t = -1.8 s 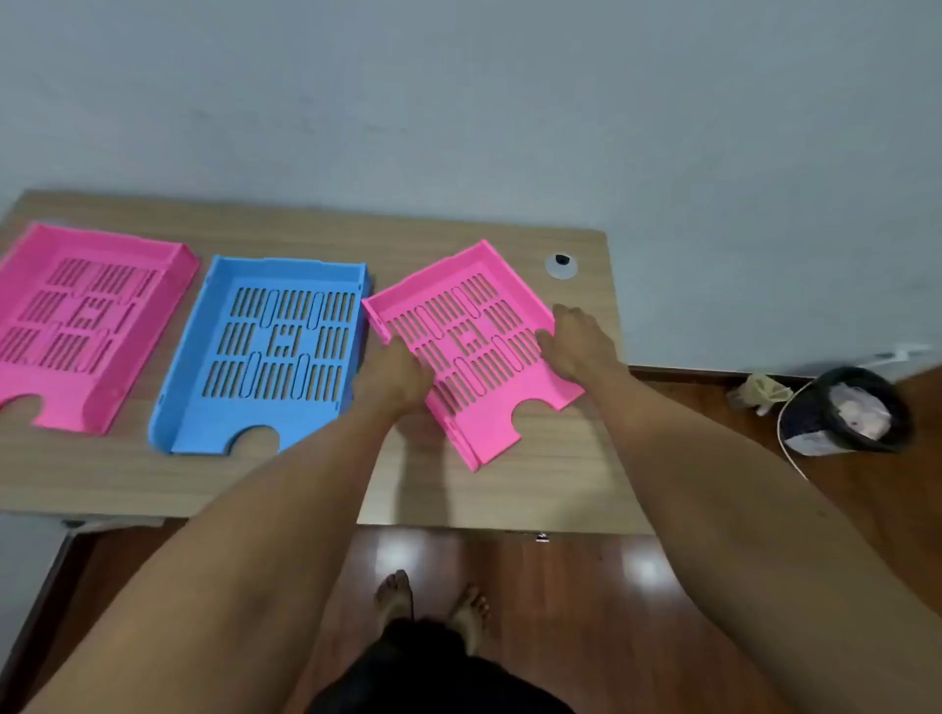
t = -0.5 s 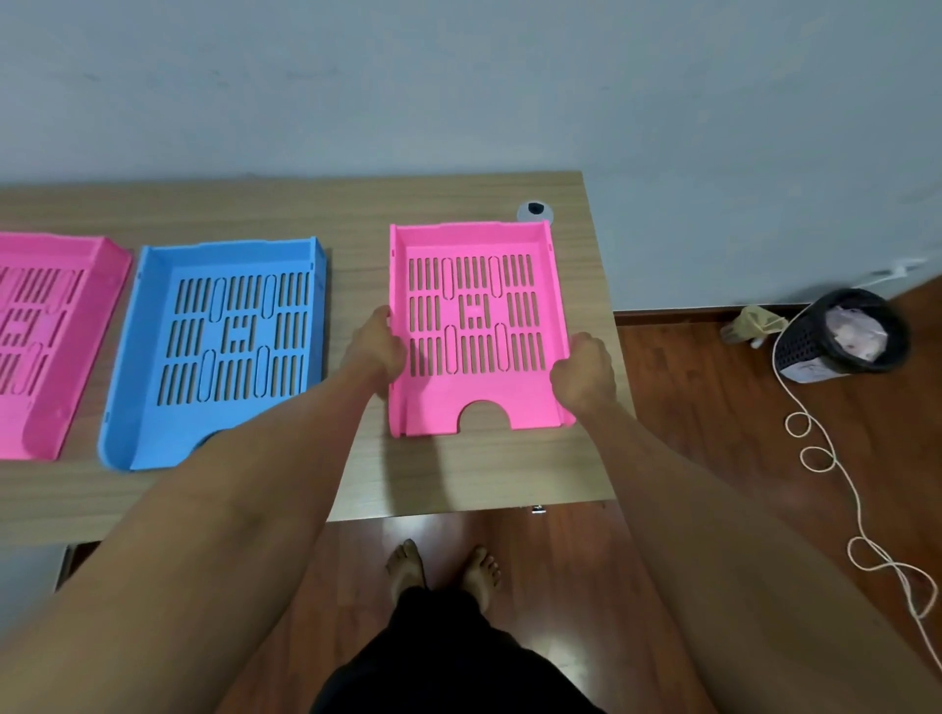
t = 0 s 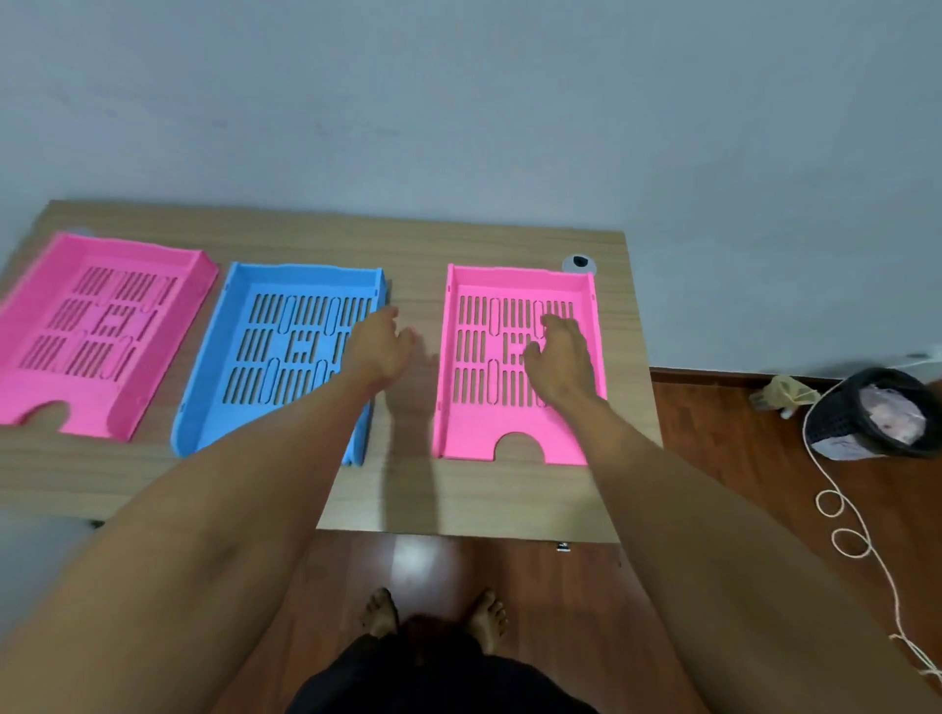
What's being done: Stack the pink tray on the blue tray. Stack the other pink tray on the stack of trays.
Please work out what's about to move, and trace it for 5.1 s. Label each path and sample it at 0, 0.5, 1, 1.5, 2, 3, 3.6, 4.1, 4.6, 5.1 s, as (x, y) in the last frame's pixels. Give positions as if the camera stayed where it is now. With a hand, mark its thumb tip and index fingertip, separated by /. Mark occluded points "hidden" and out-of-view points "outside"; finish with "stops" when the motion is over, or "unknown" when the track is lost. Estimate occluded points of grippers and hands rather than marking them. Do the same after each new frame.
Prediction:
blue plastic paper tray: (291, 353) (291, 353) (288, 357) (310, 321) (455, 312) (521, 338) stops
pink plastic paper tray: (103, 328) (103, 328) (103, 328) (103, 328) (103, 328) (103, 328) (103, 328) (103, 328) (103, 328) (127, 326)
left hand: (408, 330)/(390, 312) (236, 353)/(225, 333) (190, 400)/(200, 381) (203, 358)/(220, 339) (348, 347)/(367, 329) (443, 362)/(443, 352) (441, 365)/(446, 354) (373, 335)/(367, 333) (121, 322)/(135, 321) outside
right hand: (536, 345)/(547, 319) (361, 369)/(376, 341) (351, 409)/(364, 376) (377, 383)/(379, 343) (531, 362)/(528, 337) (598, 372)/(588, 374) (600, 370)/(589, 374) (511, 325)/(513, 304) (269, 326)/(278, 311) (92, 370)/(122, 347)

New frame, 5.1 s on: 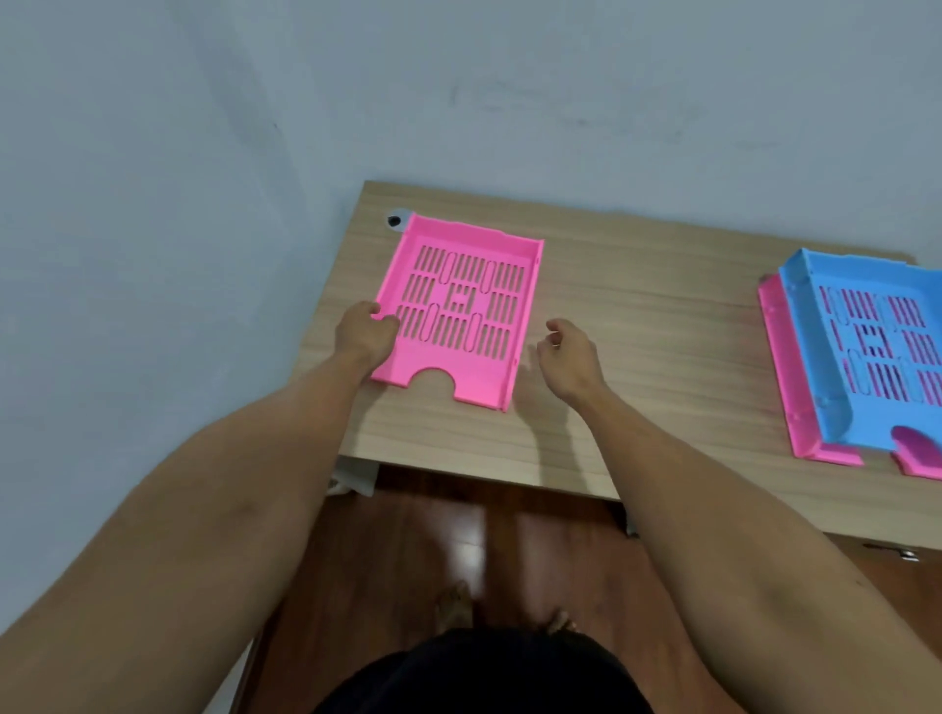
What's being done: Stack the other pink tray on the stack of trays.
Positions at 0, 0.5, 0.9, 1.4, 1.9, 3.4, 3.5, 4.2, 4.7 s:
pink plastic paper tray: (458, 305) (456, 316) (456, 319) (540, 268) (714, 258) (870, 328) stops
left hand: (392, 320)/(378, 313) (381, 362)/(356, 342) (381, 379)/(393, 352) (460, 328)/(473, 298) (667, 322)/(683, 293) (900, 368)/(889, 349) (901, 367)/(886, 346) (912, 368)/(892, 341) (910, 367)/(890, 349)
right hand: (548, 344)/(552, 326) (535, 378)/(524, 360) (546, 369)/(531, 346) (644, 350)/(629, 315) (869, 350)/(849, 321) outside stops

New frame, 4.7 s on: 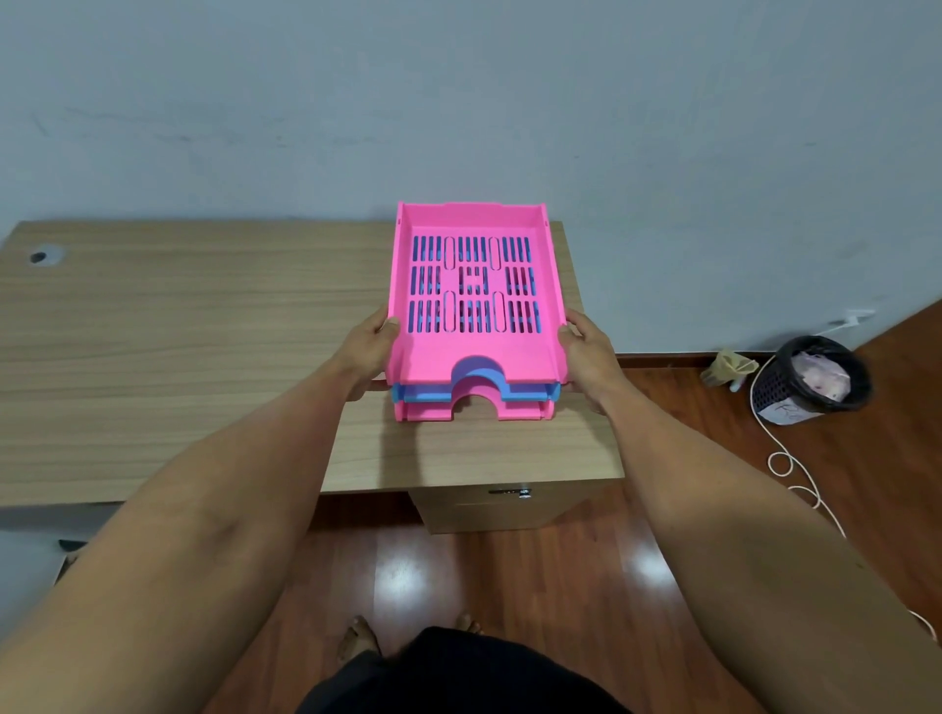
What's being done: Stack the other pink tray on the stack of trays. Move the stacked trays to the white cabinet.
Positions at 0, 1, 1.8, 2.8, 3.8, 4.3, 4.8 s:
pink plastic paper tray: (473, 336) (473, 336) (451, 323) outside hidden hidden hidden
blue plastic paper tray: (473, 312) (473, 312) (450, 302) outside hidden hidden hidden
pink plastic paper tray: (474, 290) (476, 295) (450, 279) outside hidden hidden hidden
left hand: (395, 320)/(403, 307) (389, 325)/(399, 340) (376, 317)/(387, 330) outside unknown
right hand: (556, 326)/(555, 308) (561, 332)/(547, 343) (531, 309)/(516, 321) outside unknown

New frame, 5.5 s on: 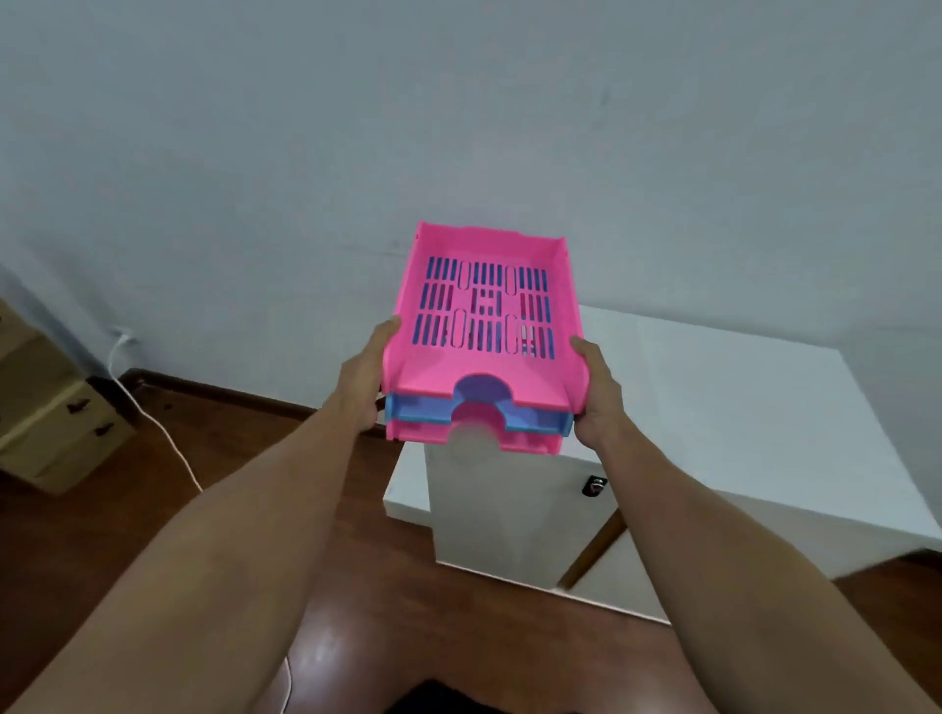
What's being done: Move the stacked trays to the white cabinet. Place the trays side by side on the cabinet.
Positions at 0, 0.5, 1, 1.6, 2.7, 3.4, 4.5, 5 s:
pink plastic paper tray: (480, 358) (519, 369) (526, 346) (525, 332) (525, 345) stops
blue plastic paper tray: (481, 337) (523, 349) (530, 326) (528, 313) stops
pink plastic paper tray: (484, 312) (527, 325) (535, 303) (532, 290) (597, 281) (722, 362) (674, 385) (668, 362)
left hand: (400, 323)/(409, 343) (441, 327)/(447, 351) (461, 299)/(463, 324) (463, 284)/(461, 303) (496, 316)/(513, 299) (632, 415)/(638, 394) (609, 417)/(580, 418) (607, 390)/(579, 412)
right hand: (560, 344)/(557, 354) (595, 361)/(595, 375) (598, 329)/(594, 341) (598, 313)/(594, 318) (687, 369)/(667, 342) (852, 460)/(820, 434) (770, 467)/(755, 462) (757, 440)/(749, 438)

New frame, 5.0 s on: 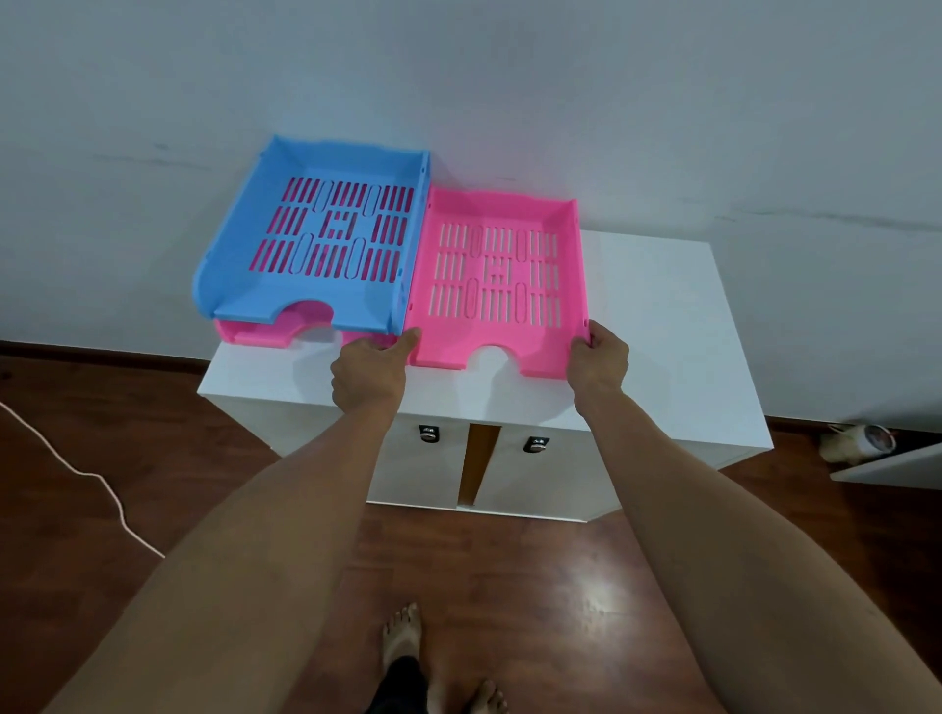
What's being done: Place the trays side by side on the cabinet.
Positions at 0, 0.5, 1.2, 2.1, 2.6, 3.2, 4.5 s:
blue plastic paper tray: (328, 233) (328, 233) (328, 233) (324, 229) (403, 201) (653, 235) (662, 302)
left hand: (413, 324)/(390, 353) (411, 326)/(384, 365) (261, 308)/(228, 291) (197, 277)/(210, 262) (265, 244)/(280, 226) (551, 287)/(551, 271) (597, 356)/(553, 321)
right hand: (588, 361)/(580, 360) (578, 340)/(590, 324) (466, 315)/(472, 290) (407, 300)/(388, 281) (496, 286)/(479, 274) (798, 314)/(801, 309) (769, 367)/(772, 364)

